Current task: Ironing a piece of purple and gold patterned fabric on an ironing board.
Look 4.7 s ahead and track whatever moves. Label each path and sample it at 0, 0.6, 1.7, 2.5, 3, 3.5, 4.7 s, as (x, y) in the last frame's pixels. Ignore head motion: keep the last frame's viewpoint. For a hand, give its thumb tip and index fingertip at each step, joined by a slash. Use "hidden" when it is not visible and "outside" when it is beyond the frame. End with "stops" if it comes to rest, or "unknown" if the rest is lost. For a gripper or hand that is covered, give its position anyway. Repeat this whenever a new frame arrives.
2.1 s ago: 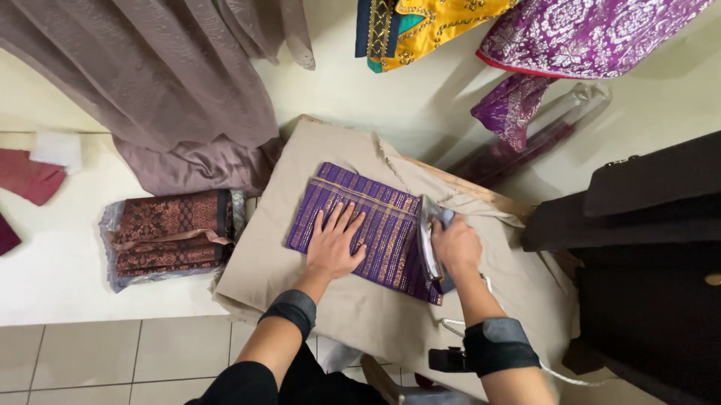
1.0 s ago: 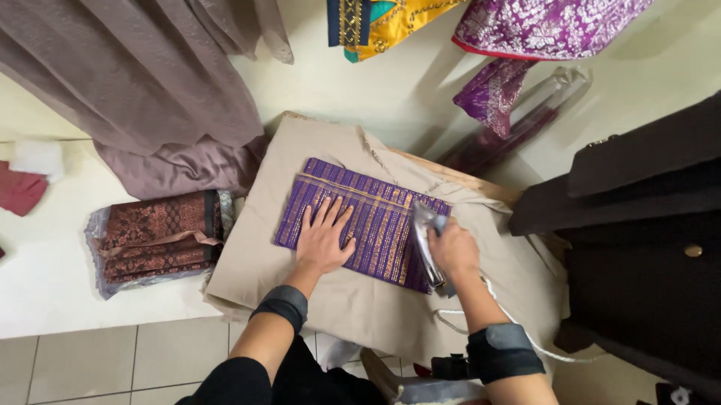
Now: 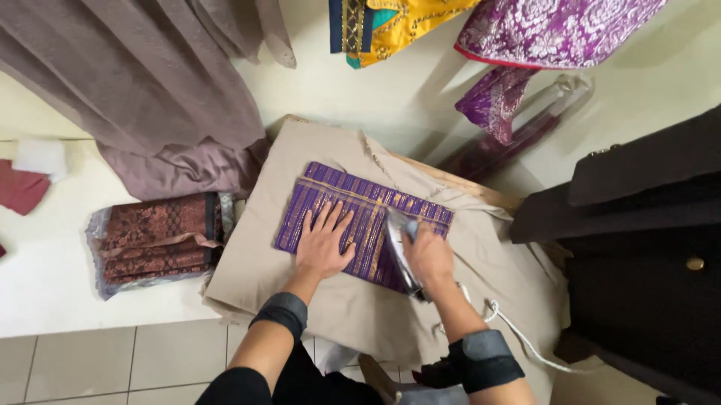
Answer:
blue and silver clothes iron: (406, 250) (393, 256) (400, 227) (361, 195) (362, 196) (384, 215) (311, 252)
left hand: (352, 246)/(350, 213) (352, 244)/(347, 208) (353, 245)/(347, 210) (348, 247)/(341, 208) (349, 252)/(342, 213) (341, 243)/(338, 210) (274, 262)/(269, 227)
right hand: (400, 238)/(419, 240) (387, 248)/(405, 246) (397, 222)/(412, 215) (353, 187)/(372, 180) (353, 187)/(371, 180) (378, 212)/(397, 202) (301, 252)/(317, 234)

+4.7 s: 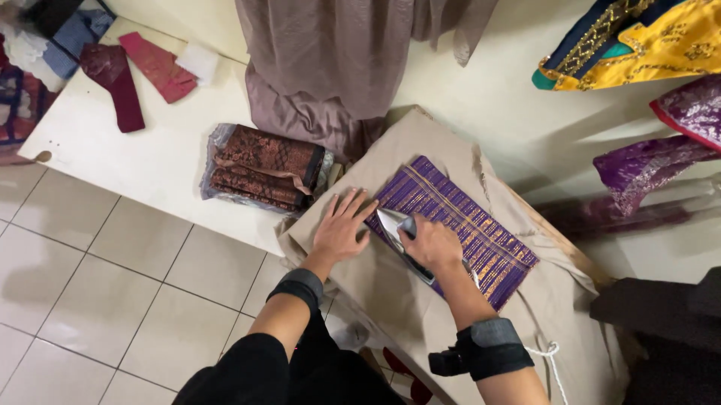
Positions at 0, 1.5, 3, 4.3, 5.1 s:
blue and silver clothes iron: (406, 240) (426, 264) (459, 283) (451, 214) (490, 273)
left hand: (368, 234)/(376, 201) (371, 234)/(379, 201) (372, 235)/(380, 200) (385, 224)/(387, 188) (405, 226)/(418, 200)
right hand: (400, 236)/(415, 225) (418, 265)/(434, 258) (455, 284)/(472, 279) (453, 185)/(470, 198) (494, 261)/(507, 275)

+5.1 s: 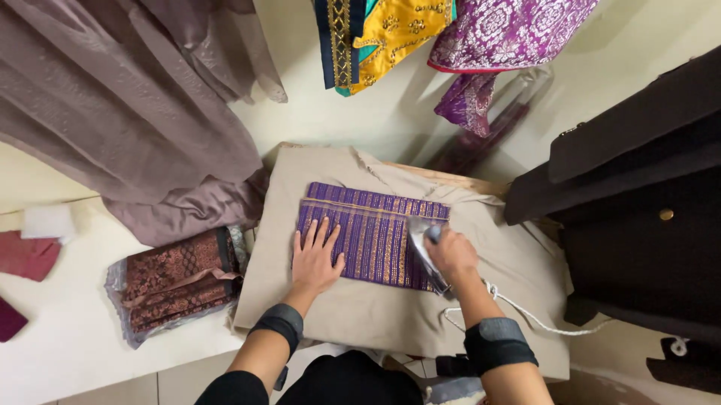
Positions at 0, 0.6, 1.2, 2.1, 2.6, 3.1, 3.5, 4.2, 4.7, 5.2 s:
blue and silver clothes iron: (429, 250) (439, 253) (522, 238) (521, 260) stops
purple and gold striped fabric: (372, 236) (372, 236) (372, 236) (374, 243) (396, 250) (416, 247) (421, 249) (417, 242) (390, 255) (398, 253)
left hand: (340, 256)/(338, 227) (339, 256)/(337, 229) (369, 256)/(368, 230) (319, 237)/(302, 224) (371, 249)/(365, 228) (396, 267)/(388, 234) (399, 271)/(396, 241) (392, 251)/(382, 227) (358, 245)/(337, 239) (364, 241)/(349, 224)
right hand: (425, 240)/(443, 242) (434, 242)/(451, 244) (528, 246)/(526, 251) (410, 243)/(413, 241) (379, 219)/(384, 225) (446, 236)/(444, 234) (440, 252)/(453, 239) (437, 247)/(455, 244) (414, 251)/(437, 230) (436, 249)/(447, 235)

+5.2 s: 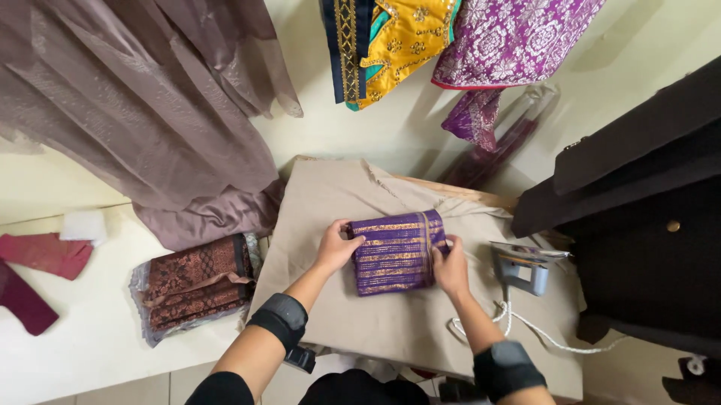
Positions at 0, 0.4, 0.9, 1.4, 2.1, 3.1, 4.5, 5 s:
blue and silver clothes iron: (525, 266) (525, 266) (525, 266) (525, 266) (525, 266) (525, 266) (509, 251) (423, 262)
left hand: (365, 240)/(351, 223) (377, 252)/(379, 224) (382, 212)/(390, 193) (380, 194)/(386, 171) (387, 194)/(393, 171) (380, 244)/(384, 215) (398, 287)/(398, 256) (369, 271)/(362, 242)
right hand: (435, 250)/(446, 237) (411, 257)/(420, 228) (414, 221)/(429, 205) (432, 204)/(446, 181) (431, 194)/(447, 176) (402, 242)/(418, 220) (502, 270)/(514, 269) (425, 249)/(436, 254)

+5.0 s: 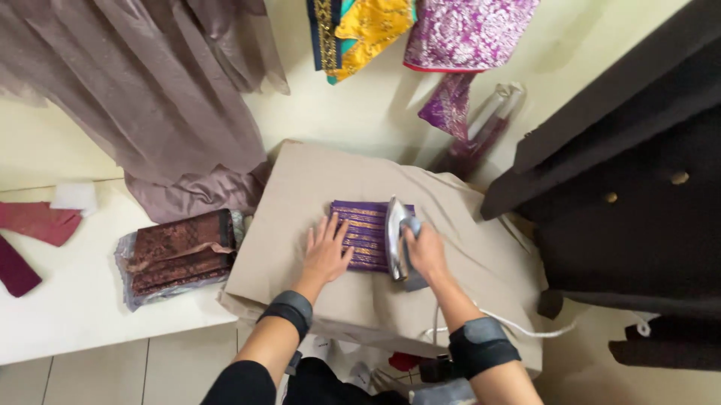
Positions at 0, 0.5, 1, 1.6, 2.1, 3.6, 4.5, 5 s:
blue and silver clothes iron: (402, 243) (393, 236) (403, 237) (394, 236) (387, 243) (366, 247) (368, 251) (364, 238)
left hand: (351, 248)/(346, 222) (356, 242)/(357, 214) (357, 244)/(357, 214) (355, 242)/(355, 212) (351, 243)/(352, 217) (327, 262)/(334, 221) (326, 261)/(331, 220) (328, 261)/(328, 219)
right hand: (404, 230)/(415, 237) (395, 220)/(408, 227) (408, 219)/(420, 228) (396, 222)/(409, 229) (387, 231)/(400, 238) (358, 257)/(376, 248) (361, 264)/(375, 252) (357, 240)/(373, 231)

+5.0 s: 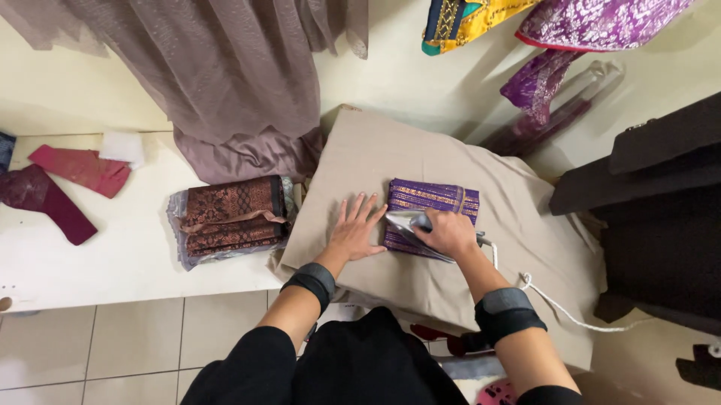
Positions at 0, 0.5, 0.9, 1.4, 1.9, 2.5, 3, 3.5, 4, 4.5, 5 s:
blue and silver clothes iron: (425, 231) (424, 220) (416, 213) (459, 226) (457, 235) (461, 238) (468, 227) (464, 232) (451, 225) (427, 239) (424, 241)
left hand: (383, 251)/(386, 206) (382, 248)/(389, 212) (381, 251)/(389, 216) (403, 230)/(398, 212) (430, 233)/(432, 204) (433, 234)/(433, 205) (434, 233)/(436, 202) (433, 235)/(436, 205) (409, 245)/(405, 211) (387, 252)/(375, 220) (387, 252)/(374, 221)
right hand: (417, 232)/(431, 222) (416, 211)/(433, 209) (410, 199)/(428, 201) (459, 206)/(474, 216) (461, 220)/(474, 230) (465, 225)/(477, 236) (474, 208)/(486, 219) (467, 216)/(480, 226) (448, 217)/(466, 218) (426, 246)/(440, 235) (425, 247)/(435, 235)

